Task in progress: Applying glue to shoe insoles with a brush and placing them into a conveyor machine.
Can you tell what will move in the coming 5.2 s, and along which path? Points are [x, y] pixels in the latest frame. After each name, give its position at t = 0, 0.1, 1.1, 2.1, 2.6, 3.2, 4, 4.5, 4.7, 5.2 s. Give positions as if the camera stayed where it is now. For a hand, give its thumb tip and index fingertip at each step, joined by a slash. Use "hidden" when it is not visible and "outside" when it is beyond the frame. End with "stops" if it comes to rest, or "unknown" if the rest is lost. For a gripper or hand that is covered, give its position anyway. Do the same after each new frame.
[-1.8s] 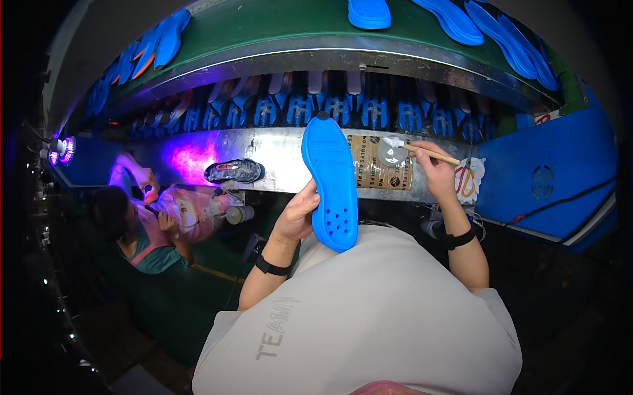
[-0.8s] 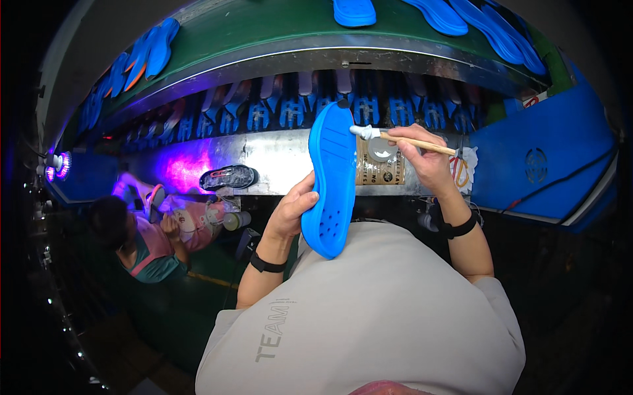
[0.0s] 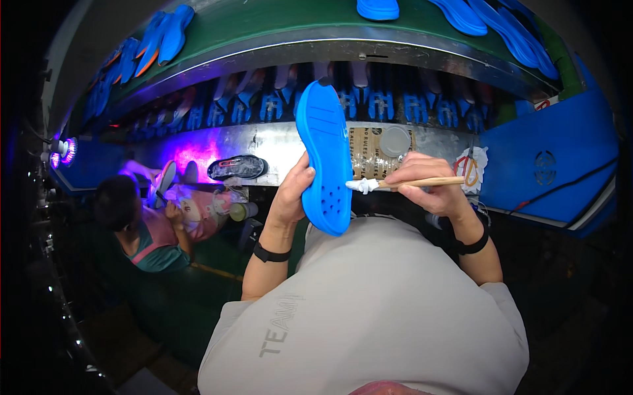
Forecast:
wooden-handled glue brush: [408, 183] [415, 176] [434, 164] [409, 139] [417, 138] [393, 150] [379, 171] [391, 161] [410, 152] [422, 158]
blue and orange shoe sole: [325, 158] [313, 157] outside stops
blue and orange shoe sole: [175, 35] [175, 35] [175, 35] [249, 137] [327, 166] [323, 168] [304, 162] [285, 151] [224, 82] [224, 41]
left hand: [312, 169]/[327, 142] [294, 166]/[327, 147] [211, 5]/[206, 7] [182, 126]/[194, 117] [315, 181]/[329, 155] [314, 180]/[326, 153] [300, 175]/[312, 145] [279, 157]/[293, 131] [225, 81]/[249, 55] [159, 56]/[148, 53]
right hand: [402, 188]/[392, 181] [417, 183]/[403, 173] [442, 167]/[431, 157] [404, 142]/[404, 142] [413, 141]/[411, 137] [390, 152]/[383, 144] [375, 175]/[367, 167] [391, 170]/[381, 160] [413, 157]/[403, 145] [429, 162]/[423, 153]

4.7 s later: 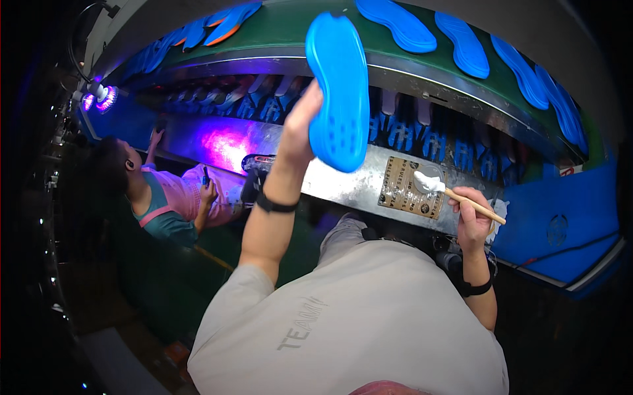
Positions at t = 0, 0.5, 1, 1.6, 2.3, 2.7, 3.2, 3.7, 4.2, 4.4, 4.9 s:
wooden-handled glue brush: [460, 198] [461, 204] [450, 184] [454, 182] [441, 176] [437, 183] [440, 210] [441, 195] [443, 213] [443, 209] [468, 203]
blue and orange shoe sole: [338, 92] [348, 52] [356, 18] stops
blue and orange shoe sole: [232, 23] [241, 32] [253, 44] [260, 71] [366, 161] [377, 166] [374, 155] [379, 159] [372, 150] [374, 149] [353, 154]
left hand: [321, 88]/[344, 70] [229, 36]/[217, 30] [245, 42]/[240, 40] [226, 87]/[266, 70] [356, 196]/[364, 161] [365, 202]/[378, 167] [365, 196]/[371, 154] [371, 200]/[378, 160] [371, 198]/[370, 150] [372, 193]/[370, 148] [311, 171]/[366, 165]
right hand: [461, 203]/[455, 191] [466, 209]/[463, 200] [446, 185]/[445, 182] [452, 182]/[451, 178] [438, 179]/[431, 168] [433, 187]/[428, 177] [437, 212]/[431, 205] [437, 197]/[432, 186] [437, 218]/[431, 211] [437, 214]/[432, 205] [477, 209]/[465, 196]

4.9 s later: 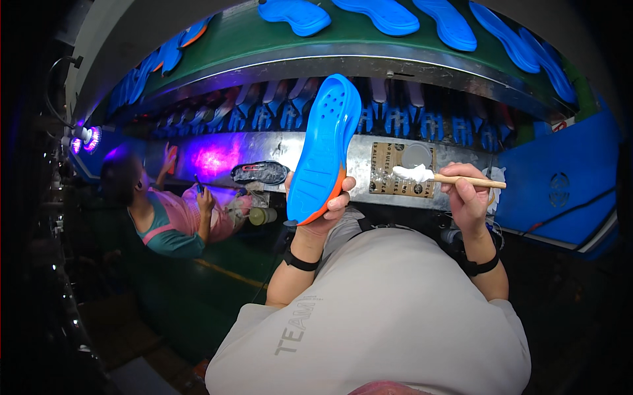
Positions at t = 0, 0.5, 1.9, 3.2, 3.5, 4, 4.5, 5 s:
wooden-handled glue brush: [449, 179] [450, 176] [481, 185] [450, 166] [453, 174] [446, 177] [451, 177] [435, 159]
blue and orange shoe sole: [324, 149] [327, 146] [343, 63] hidden hidden [324, 18] stops
blue and orange shoe sole: [196, 31] [196, 31] [196, 31] hidden hidden [232, 58] [244, 75] [320, 129]
left hand: [287, 173]/[338, 158] [291, 170]/[336, 156] [289, 48]/[369, 48] [196, 26]/[196, 31] [201, 28]/[197, 33] [214, 56]/[198, 71] [226, 90]/[258, 71] [310, 165]/[330, 130]
right hand: [459, 183]/[445, 172] [460, 179]/[447, 169] [489, 189]/[480, 178] [454, 166]/[447, 159] [456, 175]/[449, 168] [449, 177]/[441, 169] [450, 177]/[444, 171] [430, 160]/[431, 159]

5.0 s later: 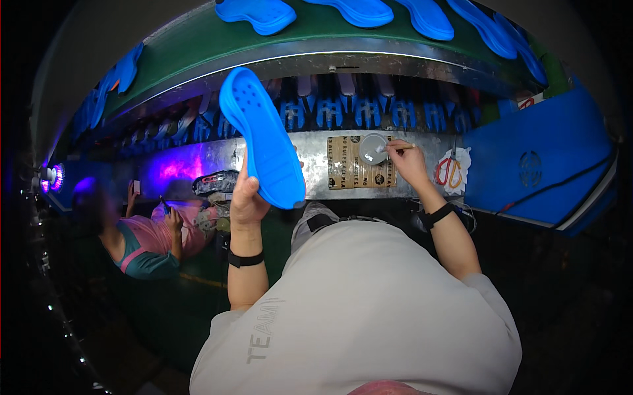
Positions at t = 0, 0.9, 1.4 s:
wooden-handled glue brush: [394, 147] [383, 150] [380, 175]
blue and orange shoe sole: [264, 138] [295, 171] [304, 174]
left hand: [255, 182]/[275, 137] [301, 214]/[296, 160] [301, 215]/[308, 163]
right hand: [389, 149]/[390, 148] [377, 153]/[369, 144] [373, 178]/[366, 171]

